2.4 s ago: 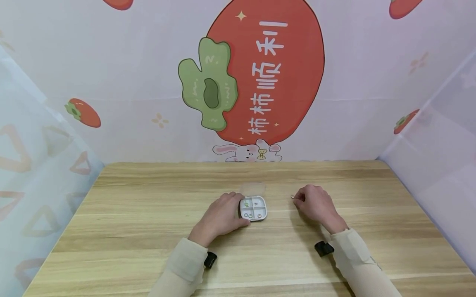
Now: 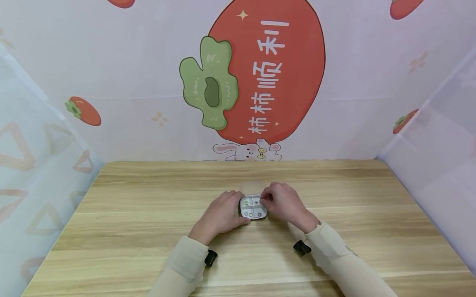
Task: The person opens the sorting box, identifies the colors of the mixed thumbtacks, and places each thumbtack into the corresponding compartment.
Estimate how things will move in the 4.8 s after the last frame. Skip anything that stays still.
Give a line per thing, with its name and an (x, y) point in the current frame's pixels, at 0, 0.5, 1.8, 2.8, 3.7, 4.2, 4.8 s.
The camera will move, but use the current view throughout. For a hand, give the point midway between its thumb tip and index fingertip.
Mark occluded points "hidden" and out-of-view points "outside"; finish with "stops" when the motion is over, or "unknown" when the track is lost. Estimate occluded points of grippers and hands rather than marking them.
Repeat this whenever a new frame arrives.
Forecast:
right hand: (259, 203) (257, 202) (259, 202) (283, 197) (290, 198) stops

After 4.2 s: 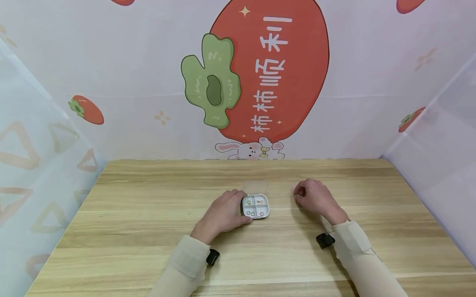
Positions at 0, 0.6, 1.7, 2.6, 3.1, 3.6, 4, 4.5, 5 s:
pink thumbtack: (295, 195) (295, 195) (295, 194) (288, 193) (280, 196) (270, 201) (267, 205) (265, 206) (264, 208)
right hand: (294, 196) (293, 196) (293, 196) (288, 195) (279, 197) (268, 204) (264, 207) (263, 209) (262, 211)

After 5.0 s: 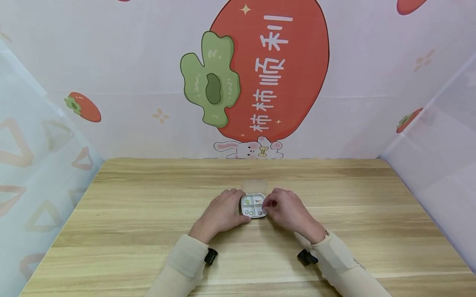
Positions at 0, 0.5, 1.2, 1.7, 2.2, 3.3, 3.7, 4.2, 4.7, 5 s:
right hand: (261, 210) (261, 211) (260, 211) (260, 210) (260, 211) (269, 196) (268, 189) (264, 183) (260, 186) (259, 189)

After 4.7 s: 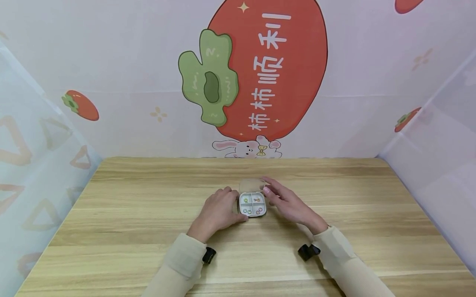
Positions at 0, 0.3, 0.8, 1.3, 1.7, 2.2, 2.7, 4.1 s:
right hand: (258, 185) (257, 188) (256, 196) (256, 206) stops

